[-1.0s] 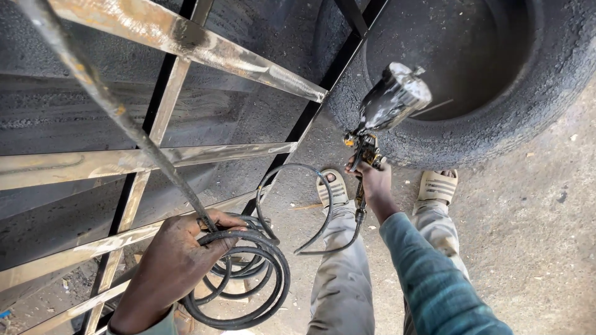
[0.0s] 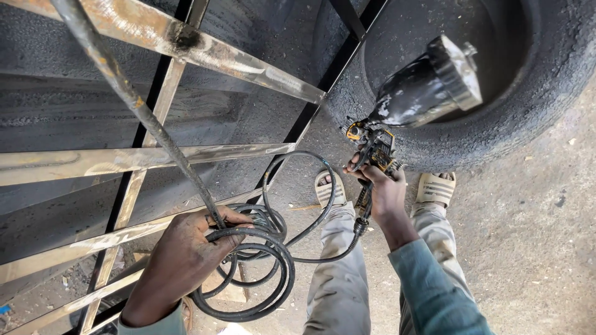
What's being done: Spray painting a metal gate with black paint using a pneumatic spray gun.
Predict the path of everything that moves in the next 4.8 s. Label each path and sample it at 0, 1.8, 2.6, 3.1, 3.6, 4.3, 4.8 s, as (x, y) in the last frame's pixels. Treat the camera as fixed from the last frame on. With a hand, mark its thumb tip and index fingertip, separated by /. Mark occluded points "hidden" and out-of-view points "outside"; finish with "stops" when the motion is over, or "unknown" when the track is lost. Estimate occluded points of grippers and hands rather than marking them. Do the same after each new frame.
paint spray gun with cup: (400, 116) (426, 132) (311, 112) (385, 99) (392, 123) (387, 131) (385, 125)
coiled black air hose: (250, 259) (229, 247) (231, 249) (224, 256) (213, 269) (220, 275) (219, 279)
left hand: (246, 234)/(254, 227) (229, 244)/(233, 233) (229, 244)/(237, 234) (222, 245)/(233, 237) (209, 257)/(218, 247) (216, 266)/(222, 258) (213, 270)/(224, 261)
right hand: (353, 171)/(351, 160) (376, 141)/(373, 121) (329, 134)/(349, 81) (356, 155)/(348, 151) (344, 196)/(334, 168) (354, 171)/(353, 162) (348, 171)/(347, 154)

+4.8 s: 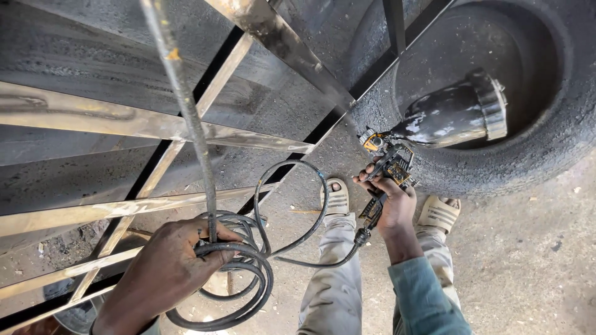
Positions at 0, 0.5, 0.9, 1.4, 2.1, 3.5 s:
paint spray gun with cup: (417, 138) (438, 126) (419, 131) (425, 131) (432, 135) (444, 116)
coiled black air hose: (235, 262) (231, 263) (236, 254) (241, 254) (241, 259) (218, 293)
left hand: (231, 252)/(241, 244) (225, 253)/(237, 244) (235, 246)/(241, 239) (239, 245)/(246, 238) (241, 249)/(247, 242) (224, 283)/(231, 269)
right hand: (372, 177)/(373, 160) (377, 185)/(371, 159) (380, 175)/(377, 158) (390, 165)/(388, 159) (394, 170)/(394, 162) (400, 162)/(399, 152)

